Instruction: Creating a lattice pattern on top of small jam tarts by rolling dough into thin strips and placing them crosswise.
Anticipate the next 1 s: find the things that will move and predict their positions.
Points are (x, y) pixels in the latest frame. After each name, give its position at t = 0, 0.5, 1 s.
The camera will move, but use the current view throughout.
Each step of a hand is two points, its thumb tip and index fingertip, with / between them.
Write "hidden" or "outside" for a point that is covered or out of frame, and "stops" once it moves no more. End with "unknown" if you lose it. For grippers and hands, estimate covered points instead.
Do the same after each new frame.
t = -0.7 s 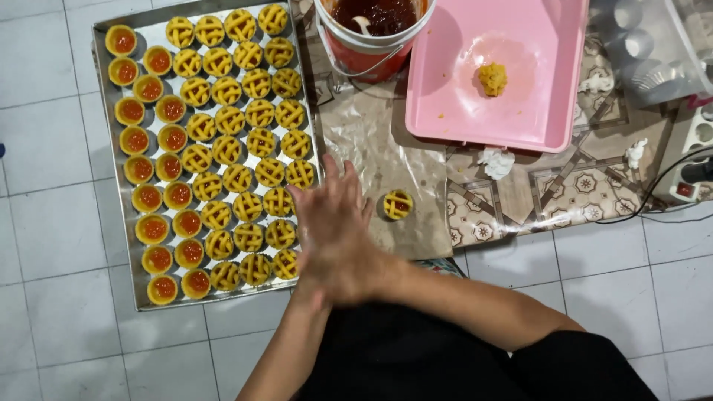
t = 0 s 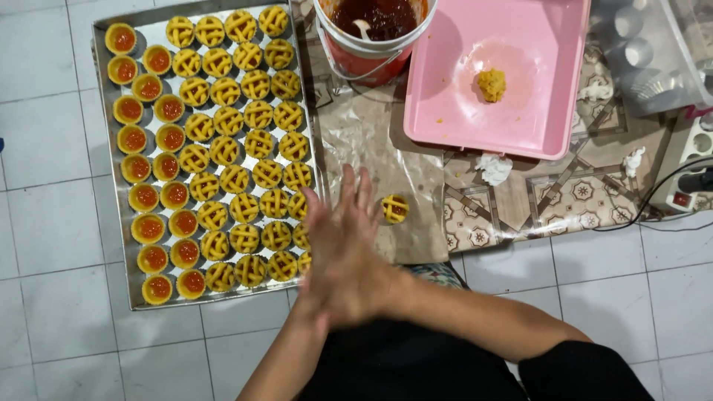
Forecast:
left hand: (300, 197)/(352, 169) (303, 204)/(354, 172) (307, 191)/(367, 177)
right hand: (314, 313)/(296, 261) (311, 308)/(305, 238) (304, 288)/(305, 214)

